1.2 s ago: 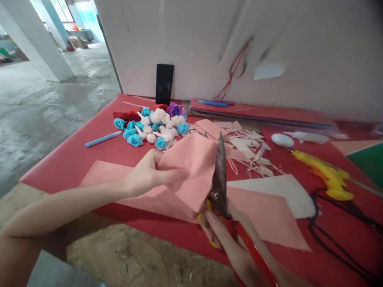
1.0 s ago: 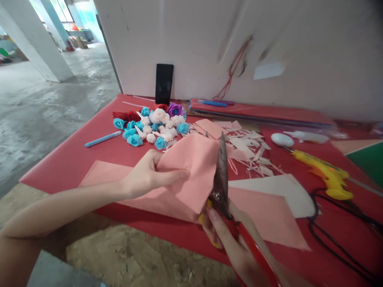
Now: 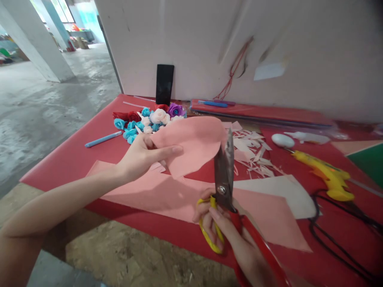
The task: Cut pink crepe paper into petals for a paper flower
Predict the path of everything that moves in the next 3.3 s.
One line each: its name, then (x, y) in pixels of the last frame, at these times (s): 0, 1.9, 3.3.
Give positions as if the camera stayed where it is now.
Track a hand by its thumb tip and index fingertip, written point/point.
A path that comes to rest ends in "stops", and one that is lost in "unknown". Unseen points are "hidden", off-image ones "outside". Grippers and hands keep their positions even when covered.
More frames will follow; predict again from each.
large scissors with red and yellow handles: (225, 201) hidden (274, 176)
pink crepe paper petal piece: (190, 145) (203, 172) (204, 188)
left hand: (184, 151)/(168, 165) (192, 174)/(184, 189) (205, 207)/(195, 204)

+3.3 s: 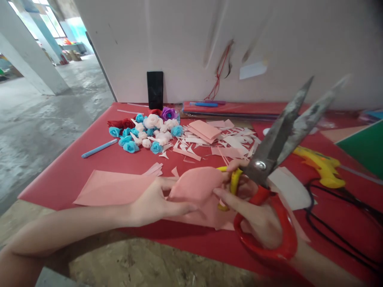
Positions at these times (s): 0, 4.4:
left hand: (199, 208)/(190, 205) (193, 195)/(173, 209)

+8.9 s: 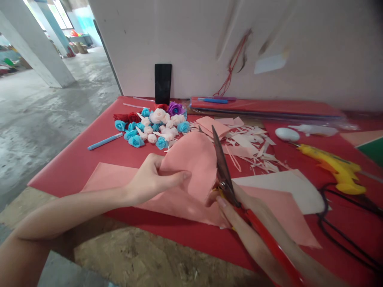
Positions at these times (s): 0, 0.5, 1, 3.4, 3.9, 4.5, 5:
large scissors with red and yellow handles: hidden hidden (231, 195) hidden hidden (233, 194) (238, 190)
pink crepe paper petal piece: (193, 163) (194, 168) (193, 164) (190, 161) (191, 170) (191, 174) (185, 158)
left hand: (193, 175)/(157, 182) (194, 178)/(161, 188) (193, 176)/(176, 192) (183, 172)/(167, 175) (181, 179)/(160, 176) (179, 181)/(155, 172) (177, 166)/(166, 175)

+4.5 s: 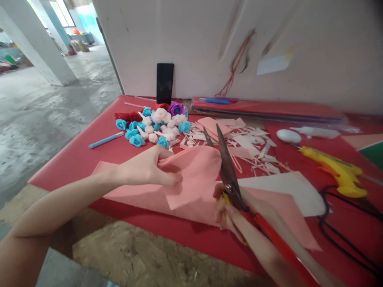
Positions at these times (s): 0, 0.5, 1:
pink crepe paper petal piece: (193, 174) (187, 158) (201, 187)
left hand: (180, 181)/(157, 171) (179, 165)/(168, 174) (191, 190)/(168, 190)
right hand: (219, 207)/(216, 203) (221, 195)/(217, 198) unknown

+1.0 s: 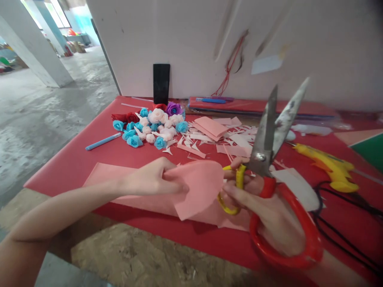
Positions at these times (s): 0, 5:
pink crepe paper petal piece: (197, 186) (187, 164)
left hand: (188, 190)/(165, 189) (191, 172)/(160, 186)

